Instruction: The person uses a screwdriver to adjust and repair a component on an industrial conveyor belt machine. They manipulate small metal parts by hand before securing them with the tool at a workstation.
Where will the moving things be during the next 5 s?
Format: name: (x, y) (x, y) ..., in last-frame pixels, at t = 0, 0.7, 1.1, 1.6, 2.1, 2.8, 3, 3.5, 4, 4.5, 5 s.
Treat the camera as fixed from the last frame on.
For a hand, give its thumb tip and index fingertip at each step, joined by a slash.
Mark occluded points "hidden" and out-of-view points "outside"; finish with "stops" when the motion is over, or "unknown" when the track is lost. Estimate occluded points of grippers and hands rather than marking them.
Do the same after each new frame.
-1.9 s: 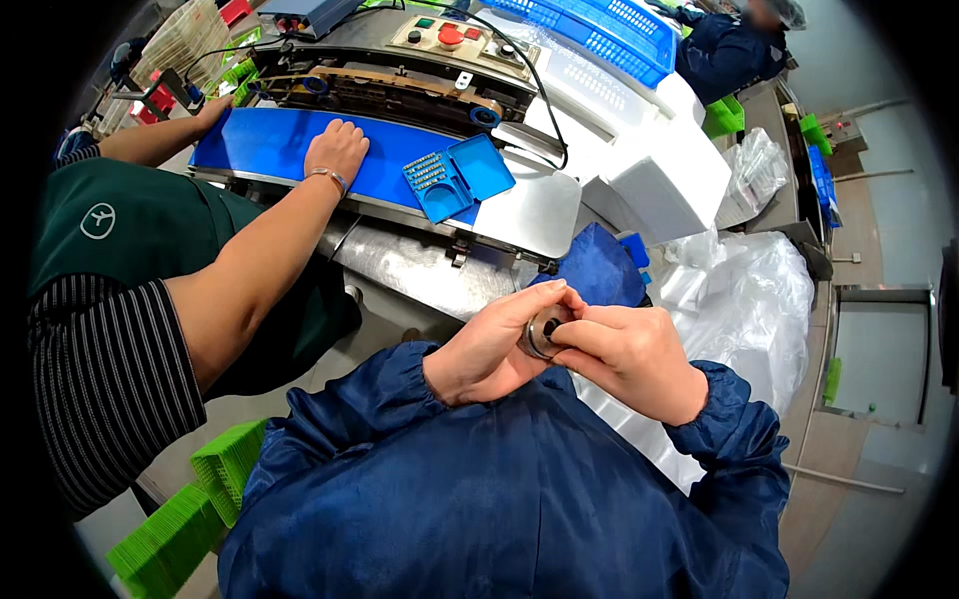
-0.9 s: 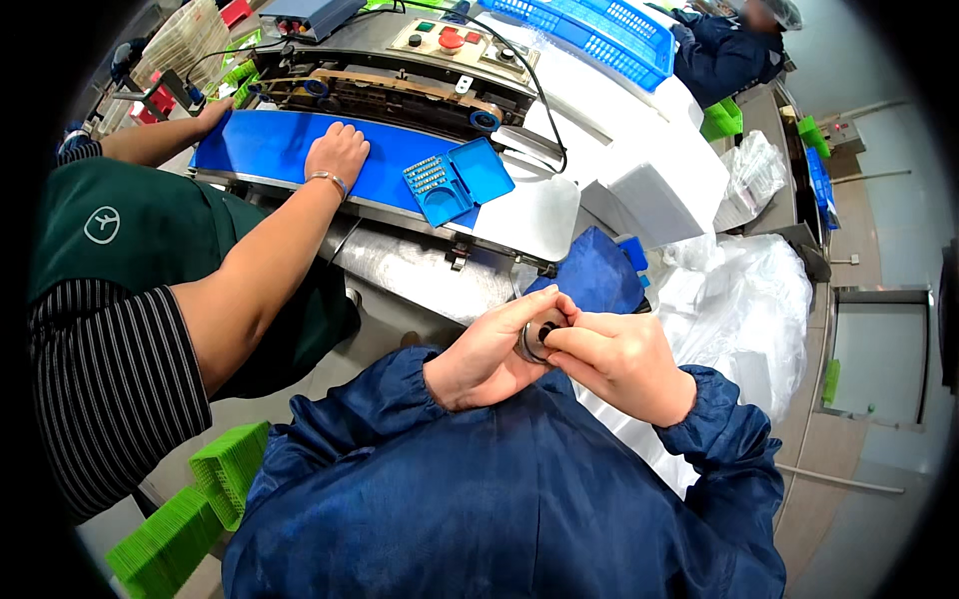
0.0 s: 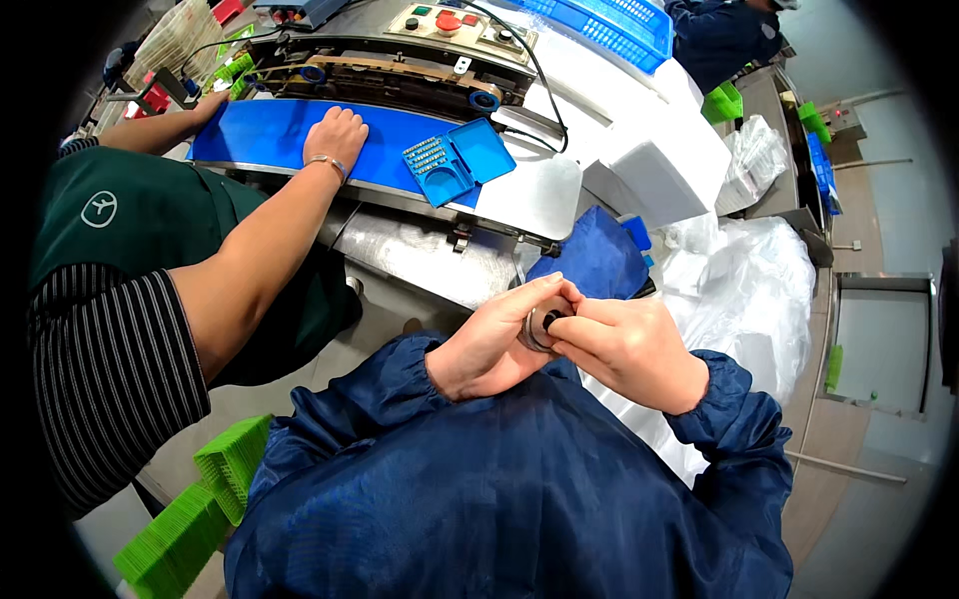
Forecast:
round metal print wheel: (544, 325) (543, 324) (529, 310) (532, 315) (534, 319) (549, 324) (547, 349) (545, 339) (543, 316) (534, 309) (535, 315)
small flat metal tool: hidden (573, 327) (628, 272) (564, 310) (567, 310) (572, 311) (581, 308) (605, 299) (628, 289) hidden hidden
left hand: (549, 274)/(574, 295) (553, 275)/(571, 296) (524, 252)/(557, 277) (524, 255)/(566, 279) (538, 264)/(577, 280) (558, 272)/(575, 298) (563, 296)/(585, 326) (559, 285)/(581, 311) (543, 264)/(570, 288) (538, 258)/(565, 278) (537, 262)/(577, 278)
right hand: (566, 344)/(572, 332) (567, 342)/(560, 308) (630, 276)/(610, 254) (565, 338)/(553, 321) (558, 323)/(551, 300) (604, 333)/(593, 323) (602, 373)/(587, 358) (586, 356)/(572, 340) (604, 311)/(606, 310) (556, 335)/(554, 318) (558, 333)/(560, 321)

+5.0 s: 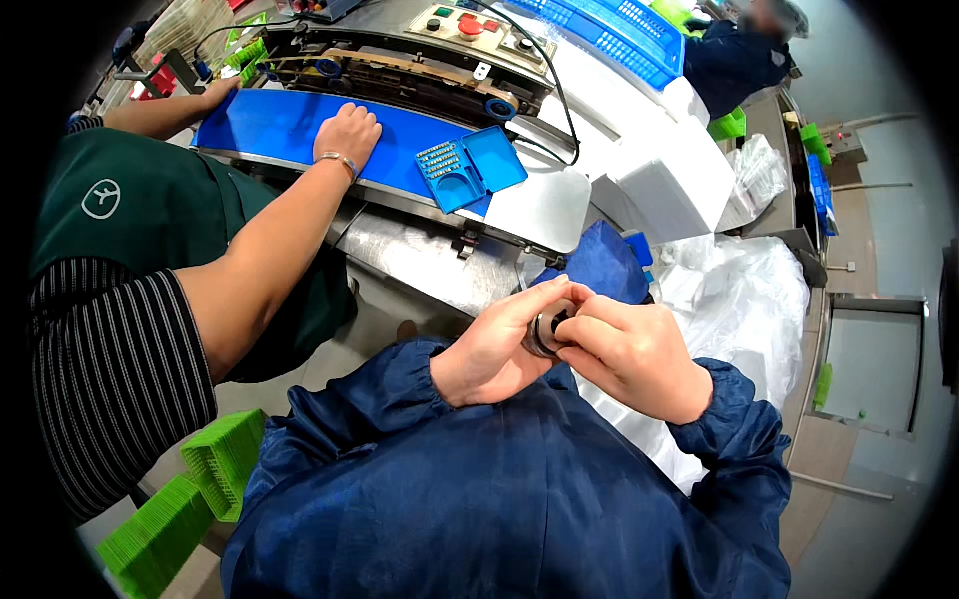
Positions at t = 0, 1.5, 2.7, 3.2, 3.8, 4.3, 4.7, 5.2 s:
round metal print wheel: (547, 329) (544, 334) (426, 425) (387, 469) (406, 474) (403, 463) (389, 504) outside
small flat metal tool: hidden (593, 350) hidden hidden (367, 311) (385, 310) (386, 392) outside
left hand: (552, 277)/(590, 296) (545, 276)/(585, 303) (406, 400)/(422, 412) (372, 457)/(387, 463) (391, 469)/(406, 470) (390, 461)/(403, 459) (374, 498)/(386, 496) outside
right hand: (570, 349)/(574, 338) (583, 342)/(589, 307) (521, 374)/(513, 377) (440, 382)/(440, 386) (388, 319)/(391, 315) (387, 308)/(390, 300) (391, 384)/(392, 379) outside

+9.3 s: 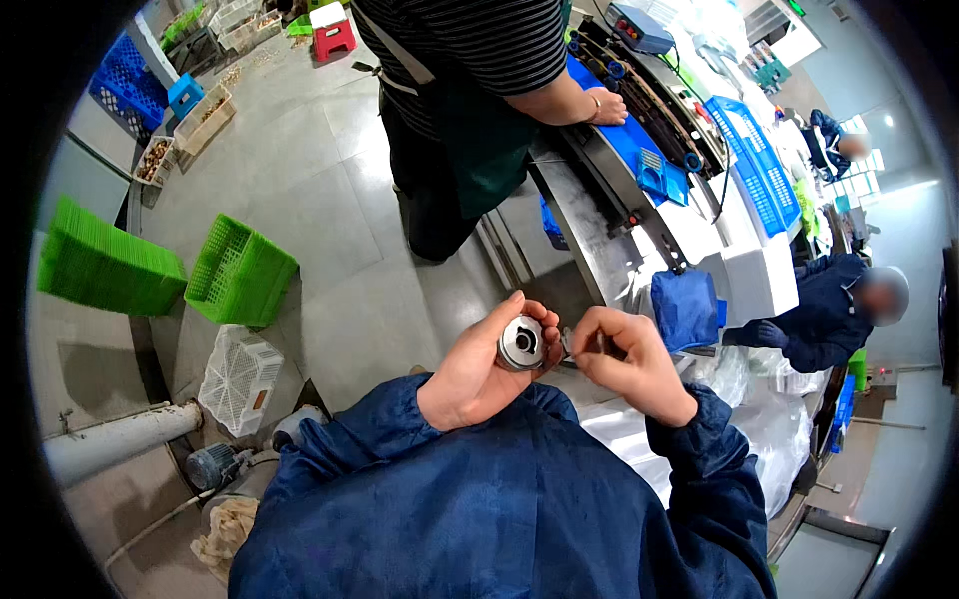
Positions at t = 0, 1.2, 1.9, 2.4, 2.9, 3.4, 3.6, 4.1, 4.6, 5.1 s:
round metal print wheel: (520, 343) (517, 362) (529, 353) (526, 350) (521, 363) (503, 341) (502, 327) (533, 392) (547, 411) (555, 363)
small flat metal tool: (569, 343) (538, 373) (557, 370) (547, 360) (568, 358) (626, 312) (586, 347) (566, 411) (565, 393) (563, 377)
left hand: (514, 292)/(541, 312) (516, 301)/(545, 325) (520, 298)/(559, 320) (516, 295)/(558, 310) (517, 301)/(552, 337) (491, 288)/(541, 307) (480, 270)/(536, 281) (546, 338)/(572, 375) (570, 360)/(590, 391) (561, 309)/(590, 338)
right hand: (581, 359)/(581, 351) (539, 386)/(540, 362) (555, 381)/(555, 362) (543, 375)/(549, 352) (580, 380)/(568, 362) (619, 321)/(619, 317) (590, 329)/(599, 332) (589, 417)/(576, 405) (601, 430)/(576, 418) (585, 392)/(572, 372)

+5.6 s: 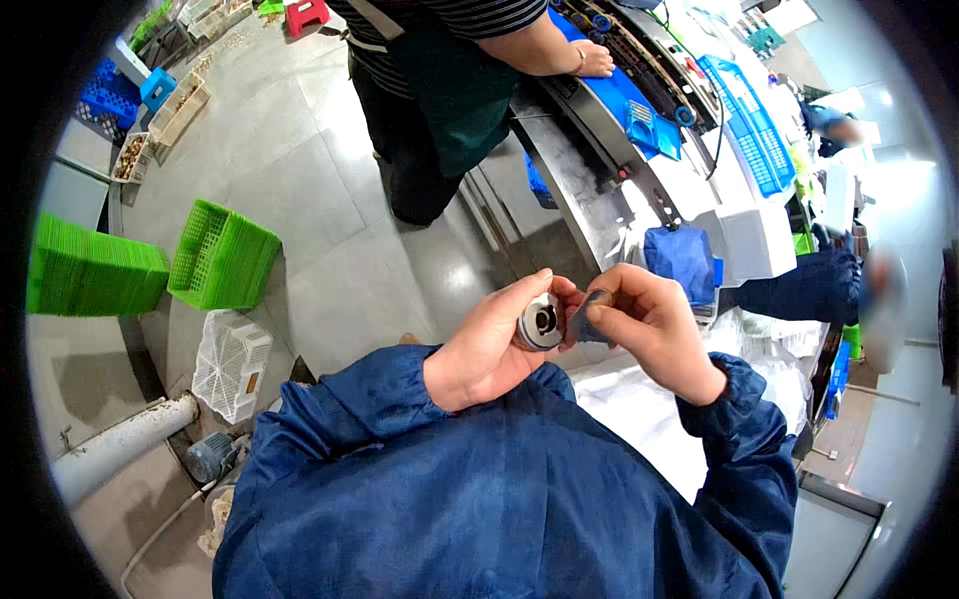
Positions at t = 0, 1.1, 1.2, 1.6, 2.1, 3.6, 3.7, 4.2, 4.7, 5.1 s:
round metal print wheel: (539, 322) (543, 307) (543, 312) (544, 293) (553, 295) (563, 332) (564, 332) (553, 396) (546, 391) (550, 346)
small flat metal tool: (586, 313) hidden hidden (561, 271) (601, 278) (588, 313) (589, 310) (604, 358) (599, 351) (565, 327)
left hand: (539, 269)/(571, 291) (537, 251)/(573, 263) (542, 255)/(575, 271) (529, 246)/(568, 251) (541, 248)/(578, 259) (556, 285)/(593, 290) (554, 283)/(594, 291) (571, 343)/(593, 378) (574, 336)/(588, 370) (558, 293)/(587, 315)
right hand: (593, 311)/(593, 305) (570, 309)/(562, 291) (572, 316)/(564, 299) (561, 285)/(573, 268) (600, 283)/(612, 275) (582, 326)/(589, 312) (586, 324)/(592, 315) (606, 423)/(602, 412) (588, 418)/(581, 406) (576, 363)/(568, 350)

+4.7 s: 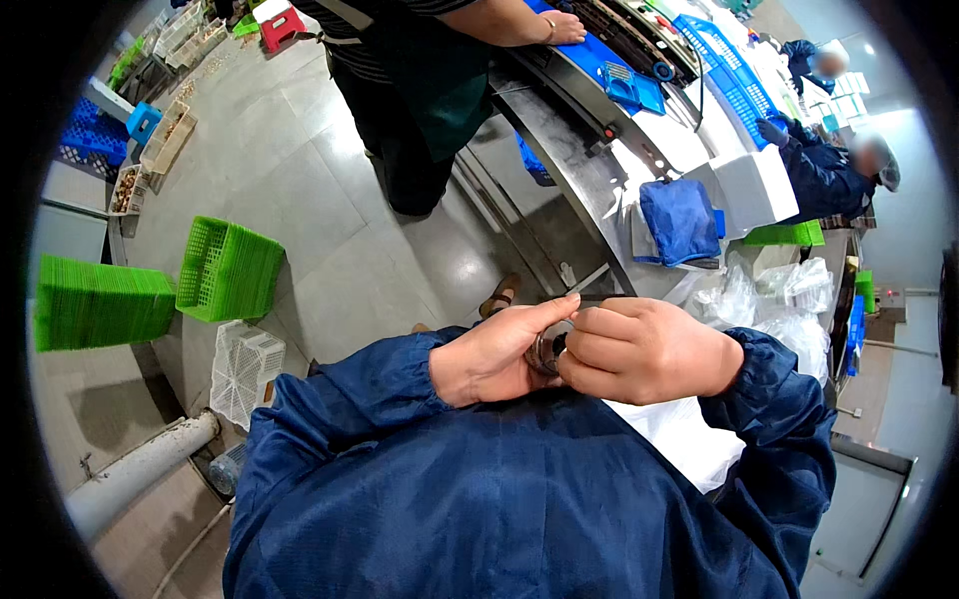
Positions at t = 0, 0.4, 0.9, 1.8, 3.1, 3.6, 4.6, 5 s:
round metal print wheel: (547, 350) (545, 302) (536, 264) (559, 302) (545, 322) (523, 232) (526, 284) (523, 231)
small flat metal tool: (593, 298) (555, 278) (574, 245) (564, 278) (576, 275) (530, 212) (554, 223) (524, 202)
left hand: (569, 290)/(588, 324) (546, 246)/(581, 267) (521, 216)/(559, 230) (564, 242)/(590, 265) (570, 265)/(591, 293) (511, 184)/(546, 193) (548, 227)/(567, 257) (510, 175)/(546, 187)
right hand: (591, 373)/(580, 358) (572, 315)/(561, 301) (584, 255)/(584, 244) (586, 307)/(574, 292) (585, 338)/(569, 322) (537, 230)/(537, 214) (559, 291)/(536, 277) (534, 216)/(534, 207)

